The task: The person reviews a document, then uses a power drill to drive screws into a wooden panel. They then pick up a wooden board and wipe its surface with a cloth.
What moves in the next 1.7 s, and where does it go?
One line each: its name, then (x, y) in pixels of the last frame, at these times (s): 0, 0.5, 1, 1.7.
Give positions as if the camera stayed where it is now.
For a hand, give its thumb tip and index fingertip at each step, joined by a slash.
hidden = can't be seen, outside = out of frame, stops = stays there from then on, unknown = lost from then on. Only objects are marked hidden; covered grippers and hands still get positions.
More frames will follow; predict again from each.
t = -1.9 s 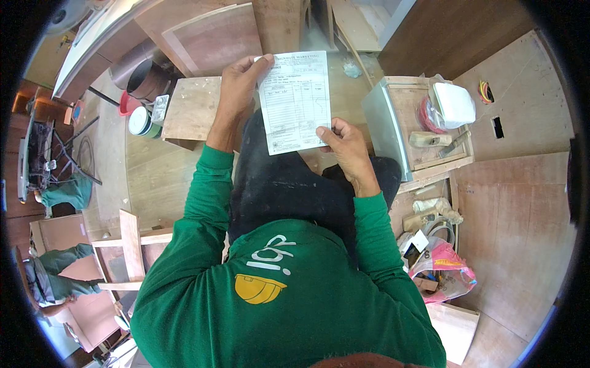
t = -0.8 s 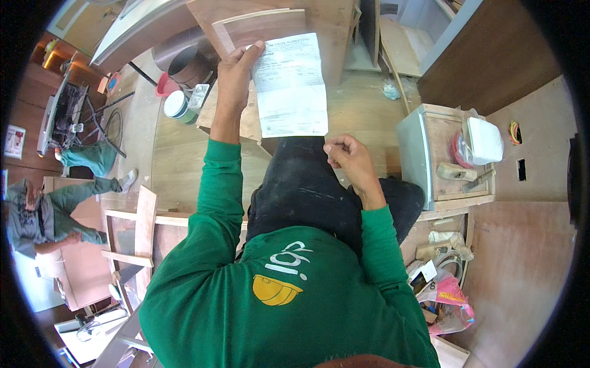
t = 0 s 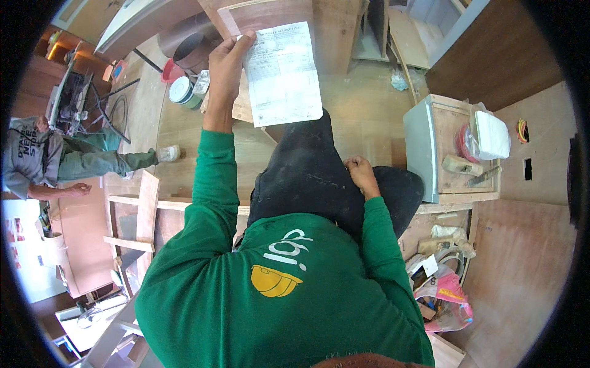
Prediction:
white paper receipt: (282, 75) (315, 94) (334, 106) (344, 110)
left hand: (250, 35)/(256, 40) (292, 50)/(295, 56) (316, 59)/(320, 65) (325, 58)/(332, 66)

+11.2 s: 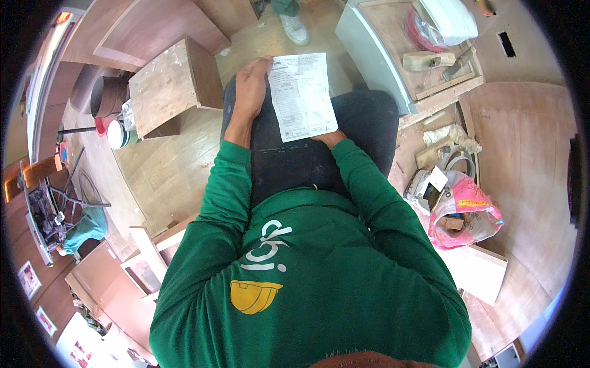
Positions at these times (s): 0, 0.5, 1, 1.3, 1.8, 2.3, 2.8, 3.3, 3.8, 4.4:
white paper receipt: (302, 97) (302, 96) (303, 95) (298, 110) (365, 152) (476, 139) stops
left hand: (267, 60)/(278, 65) (265, 58)/(276, 64) (265, 59)/(272, 61) (280, 65)/(285, 70) (293, 73)/(294, 75) (299, 80)/(298, 79) (306, 89)/(299, 82) (306, 96)/(299, 88) (329, 111)/(324, 100) (388, 108)/(377, 124)

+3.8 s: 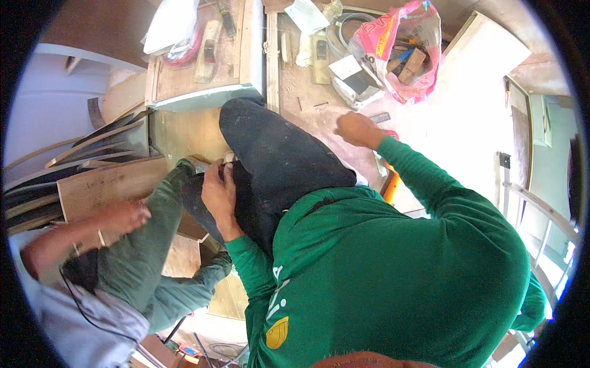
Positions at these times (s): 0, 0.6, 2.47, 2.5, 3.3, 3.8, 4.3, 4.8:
orange cordless drill: (391, 180) (391, 180) (391, 180) (391, 180) (394, 159) (400, 166) (404, 168) (431, 156)
black screws: hidden hidden (332, 72) (332, 72) (312, 101) (311, 104) (306, 104) (300, 104)
left hand: (227, 164)/(221, 161) (221, 127)/(247, 131) (325, 88)/(319, 65) (328, 88)/(323, 65) (318, 104)/(316, 97) (314, 103)/(314, 103) (315, 108)/(313, 103) (312, 104)/(312, 101)
right hand: (338, 134)/(345, 129) (371, 161)/(374, 154) (333, 75)/(340, 80) (333, 75)/(338, 80) (389, 172)/(399, 149) (386, 172)/(398, 151) (400, 182)/(405, 177) (414, 165)/(426, 158)

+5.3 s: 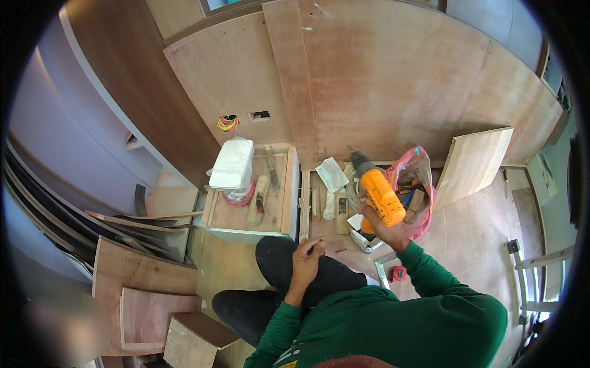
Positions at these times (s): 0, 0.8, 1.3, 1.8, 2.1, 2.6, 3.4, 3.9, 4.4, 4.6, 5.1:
orange cordless drill: (379, 191) (354, 201) (353, 183) (344, 185) (336, 186) (333, 138) (305, 57) (299, 55) stops
black screws: (313, 247) (289, 176) (307, 137) (301, 143) (303, 139) (305, 89) hidden hidden hidden hidden hidden
left hand: (321, 243)/(322, 239) (295, 174)/(284, 167) (288, 135)/(297, 134) (290, 134)/(298, 134) (295, 126)/(302, 127) (299, 79)/(309, 83) (287, 23)/(295, 33) (283, 21)/(292, 29) (287, 21)/(297, 27) stops
right hand: (363, 212)/(364, 199) (340, 220)/(342, 195) (339, 197)/(341, 178) (333, 203)/(334, 179) (331, 200)/(334, 171) (326, 162)/(332, 136) (289, 90)/(309, 73) (285, 87)/(304, 68) (288, 83)/(305, 69) (290, 82)/(307, 69) (291, 78)/(307, 67)

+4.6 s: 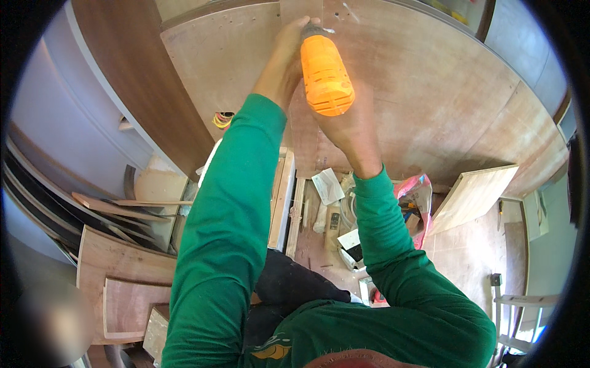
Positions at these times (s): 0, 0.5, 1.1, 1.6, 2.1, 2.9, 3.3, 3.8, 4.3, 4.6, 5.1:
orange cordless drill: (325, 72) (326, 70) (338, 65) (360, 124) (249, 145) (263, 157) (316, 108) (313, 105) (298, 85) stops
black screws: hidden hidden hidden (299, 27) hidden hidden (302, 50) (299, 55) (300, 53) (302, 54) (305, 53)
left hand: (309, 16)/(318, 23) (307, 17)/(316, 23) (313, 11)/(320, 18) (298, 21)/(304, 27) (159, 120)/(165, 131) (266, 101)/(278, 103) (300, 33)/(308, 43) (295, 38)/(300, 48) (301, 38)/(306, 48) (305, 39)/(308, 50) (307, 39)/(310, 48)
right hand: (301, 96)/(324, 82) (303, 92)/(323, 80) (311, 87)/(325, 78) (330, 139)/(335, 132) (242, 162)/(245, 141) (227, 171)/(252, 144) (281, 113)/(292, 95) (281, 108)/(290, 96) (284, 89)/(306, 80) (276, 95)/(304, 86) (279, 93)/(307, 83)

